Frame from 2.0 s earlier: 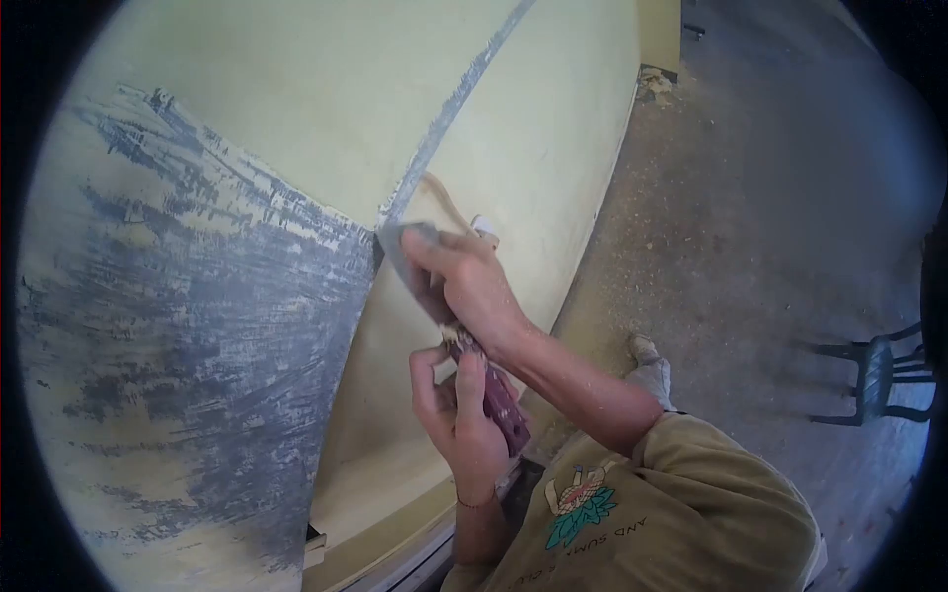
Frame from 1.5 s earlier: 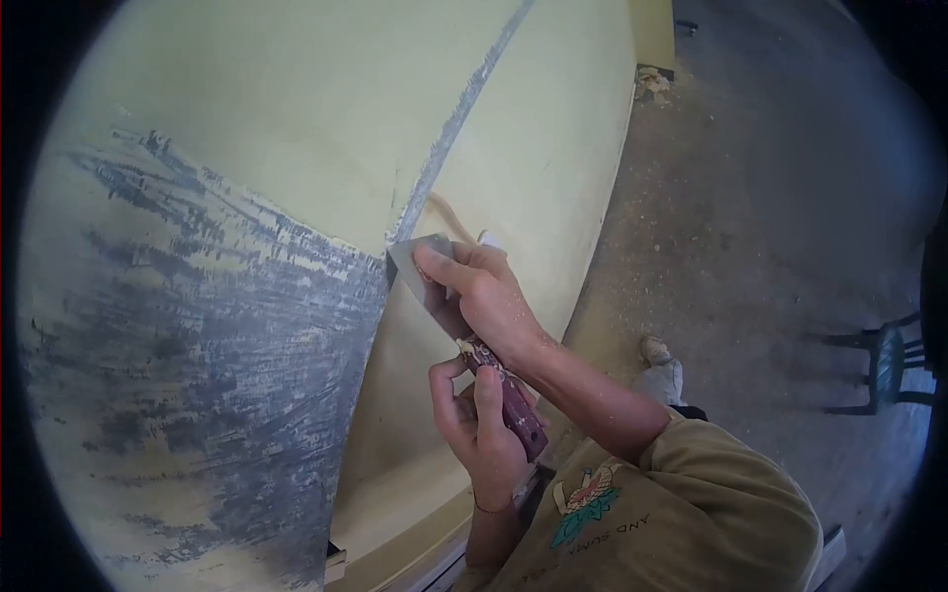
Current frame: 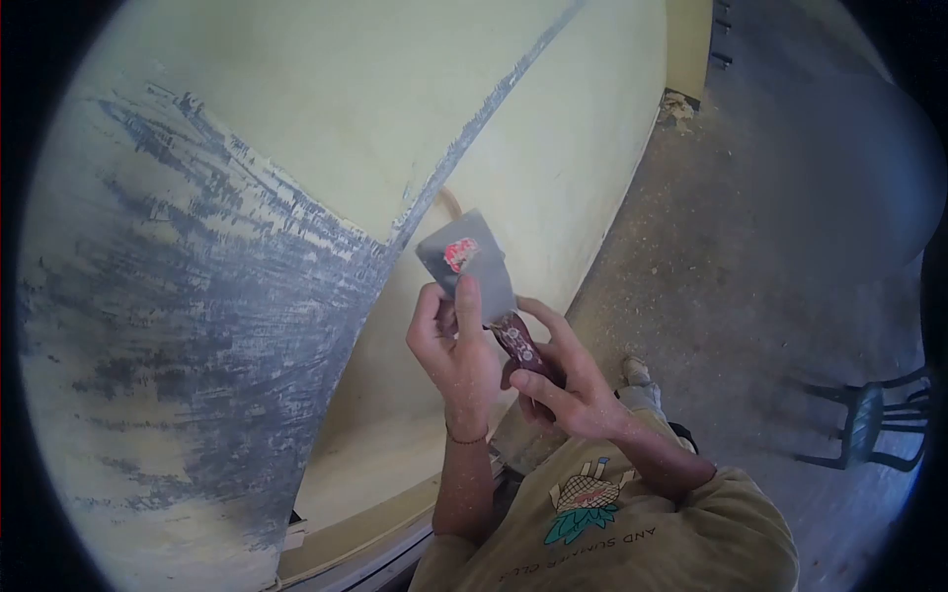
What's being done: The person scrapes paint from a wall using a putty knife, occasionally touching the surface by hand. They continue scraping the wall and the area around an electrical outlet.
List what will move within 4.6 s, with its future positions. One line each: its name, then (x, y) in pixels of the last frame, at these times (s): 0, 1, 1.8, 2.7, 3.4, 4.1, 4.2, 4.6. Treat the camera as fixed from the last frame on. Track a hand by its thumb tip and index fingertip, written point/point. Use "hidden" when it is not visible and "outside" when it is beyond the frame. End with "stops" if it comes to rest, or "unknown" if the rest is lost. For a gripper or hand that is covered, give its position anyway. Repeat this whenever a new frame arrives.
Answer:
putty knife with dark red handle: (499, 315) (508, 268) (512, 268) (509, 246) (501, 275) (505, 272) (505, 275) (511, 278)
left hand: (465, 276)/(468, 318) (543, 225)/(508, 247) (528, 232)/(509, 246) (509, 194)/(492, 213) (514, 239)/(497, 252) (507, 221)/(485, 238) (511, 230)/(490, 246) (517, 240)/(499, 250)
right hand: (517, 377)/(514, 312) (551, 309)/(523, 266) (546, 295)/(519, 275) (539, 271)/(512, 253) (535, 300)/(511, 283) (562, 309)/(514, 249) (558, 312)/(517, 254) (540, 307)/(515, 280)

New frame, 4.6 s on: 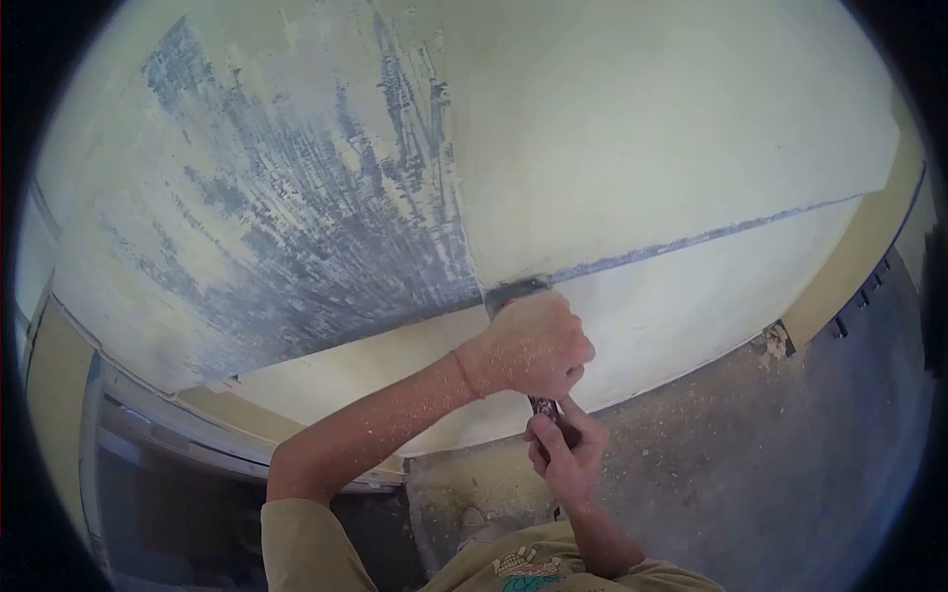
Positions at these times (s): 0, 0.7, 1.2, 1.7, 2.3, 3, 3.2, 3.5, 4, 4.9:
putty knife with dark red handle: (539, 383) (530, 259) (507, 401) (495, 392) (468, 295) (501, 388) (493, 388) (500, 391) (504, 392) (494, 383)
left hand: (566, 364)/(548, 359) (578, 220)/(544, 213) (542, 381)/(525, 377) (527, 377)/(514, 367) (498, 269)/(477, 269) (528, 381)/(513, 376) (519, 376)/(506, 372) (521, 375)/(507, 370) (526, 375)/(510, 374) (514, 373)/(499, 370)
right hand: (538, 418)/(540, 385) (542, 321)/(537, 271) (524, 427)/(521, 392) (514, 421)/(499, 405) (488, 338)/(467, 318) (511, 420)/(497, 409) (500, 419)/(484, 413) (505, 419)/(490, 415) (510, 421)/(498, 404) (497, 417)/(485, 402)

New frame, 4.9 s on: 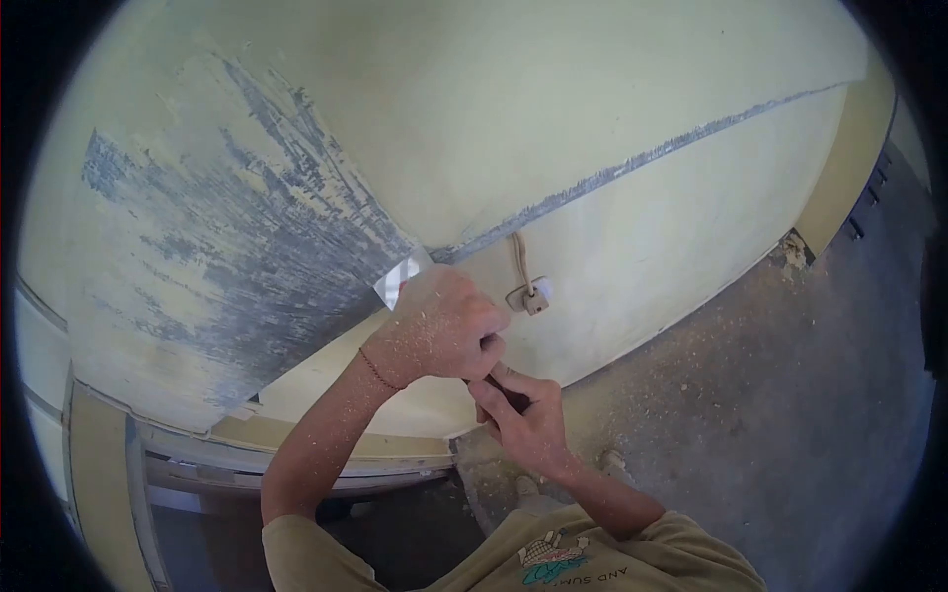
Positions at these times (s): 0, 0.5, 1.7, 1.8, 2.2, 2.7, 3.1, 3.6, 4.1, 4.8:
putty knife with dark red handle: (467, 351) (458, 357) (436, 359) (435, 359) (434, 356) (435, 355) (419, 348) (397, 332) (388, 335) (354, 309)
left hand: (486, 337)/(466, 337) (477, 344)/(466, 336) (456, 342)/(440, 337) (458, 344)/(442, 339) (458, 347)/(443, 340) (456, 338)/(444, 329) (445, 333)/(439, 321) (422, 316)/(410, 303) (415, 308)/(396, 296) (397, 276)/(372, 269)
right hand: (476, 385)/(466, 371) (469, 391)/(455, 388) (446, 388)/(434, 386) (445, 391)/(434, 389) (448, 389)/(439, 393) (454, 384)/(444, 397) (438, 384)/(426, 390) (419, 371)/(408, 380) (404, 365)/(392, 376) (383, 360)/(379, 360)

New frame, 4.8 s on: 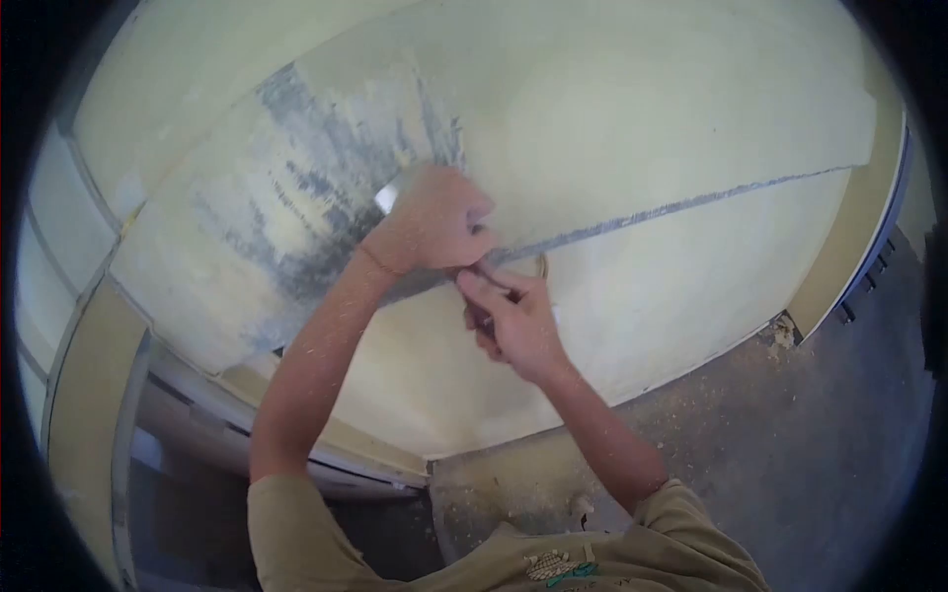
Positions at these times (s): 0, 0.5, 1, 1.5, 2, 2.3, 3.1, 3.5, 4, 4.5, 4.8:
putty knife with dark red handle: (453, 259) (539, 441) (581, 528) (603, 573) (569, 508) (523, 416) (510, 329) (491, 328) (506, 339) (497, 332) (496, 330)
left hand: (486, 246)/(468, 240) (456, 554)/(455, 554) (474, 572)/(473, 571) (495, 561)/(496, 557) unknown
right hand: (470, 290)/(458, 297) outside outside (599, 576)/(604, 573) unknown

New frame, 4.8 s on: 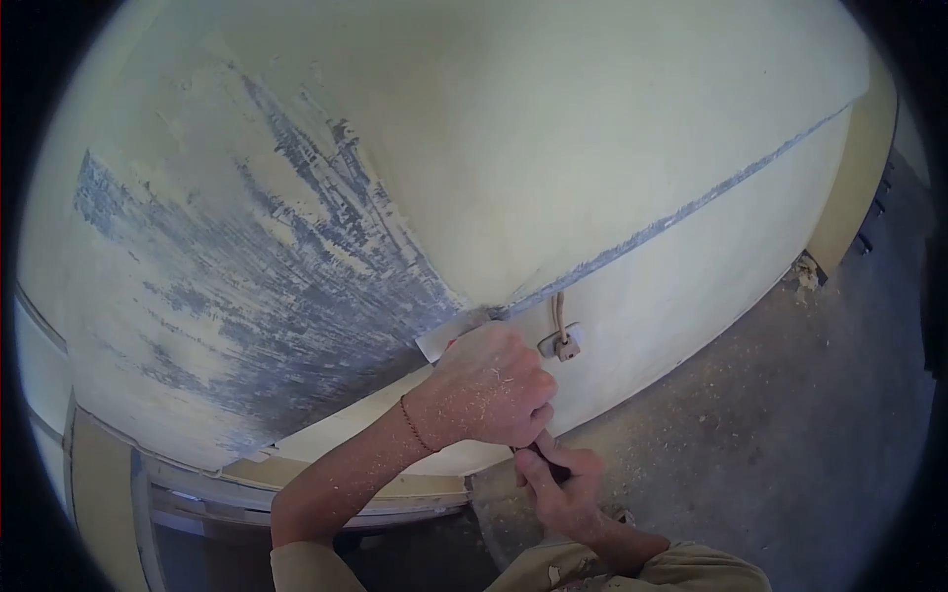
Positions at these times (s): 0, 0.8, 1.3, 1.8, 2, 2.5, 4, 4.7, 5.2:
putty knife with dark red handle: (508, 419) (504, 421) (421, 287) (504, 418) (503, 421) (503, 418) (518, 410) (506, 420) (496, 385)
left hand: (530, 402)/(507, 402) (527, 403)/(506, 394) (466, 233)/(423, 224) (524, 396)/(508, 384) (527, 404)/(509, 396) (521, 402)/(501, 398) (540, 396)/(519, 391) (529, 401)/(509, 394) (526, 364)/(497, 359)
right hand: (521, 457)/(517, 426) (522, 456)/(518, 422) (465, 341)/(438, 317) (518, 454)/(512, 415) (517, 458)/(512, 424) (517, 448)/(506, 427) (532, 443)/(520, 418) (521, 454)/(510, 427) (518, 433)/(506, 395)

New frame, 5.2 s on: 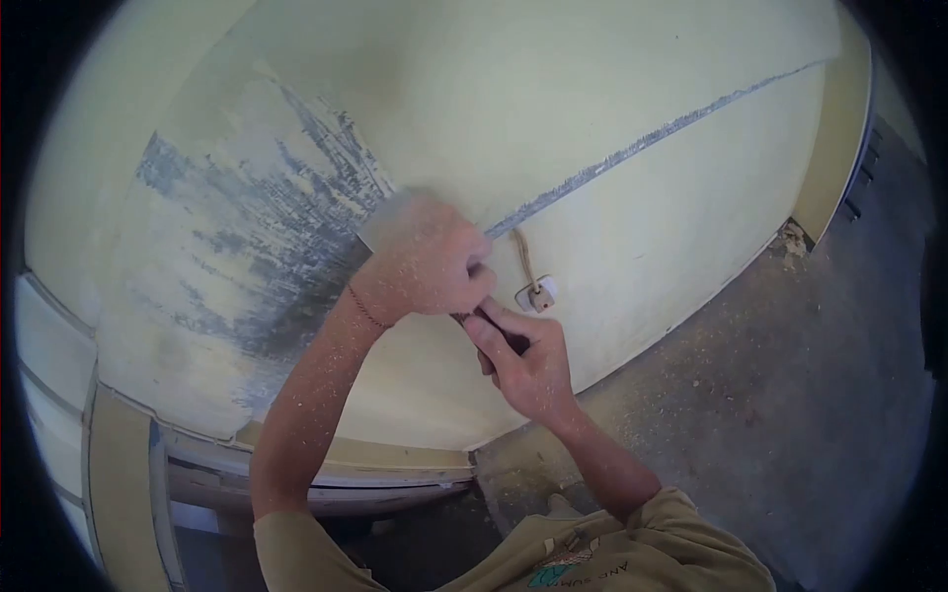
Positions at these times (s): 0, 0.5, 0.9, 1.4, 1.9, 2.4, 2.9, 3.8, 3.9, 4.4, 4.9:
putty knife with dark red handle: (456, 292) (473, 331) (416, 232) (483, 327) (484, 323) (482, 320) (484, 325) (479, 330) stops
left hand: (478, 274)/(457, 272) (489, 320)/(477, 313) (433, 200)/(407, 199) (495, 305)/(479, 299) (503, 304)/(491, 300) (502, 300)/(482, 298) (502, 309)/(484, 305) (495, 309)/(482, 302) (494, 311)/(480, 303) (497, 312)/(488, 303) (494, 306)/(479, 301)
right hand: (475, 327)/(467, 303) (486, 356)/(475, 345) (432, 250)/(418, 258) (495, 346)/(482, 332) (501, 343)/(493, 327) (502, 342)/(493, 323) (500, 347)/(492, 327) (491, 347)/(480, 340) (492, 348)/(480, 341) (490, 345)/(479, 339) (486, 340)/(475, 345)

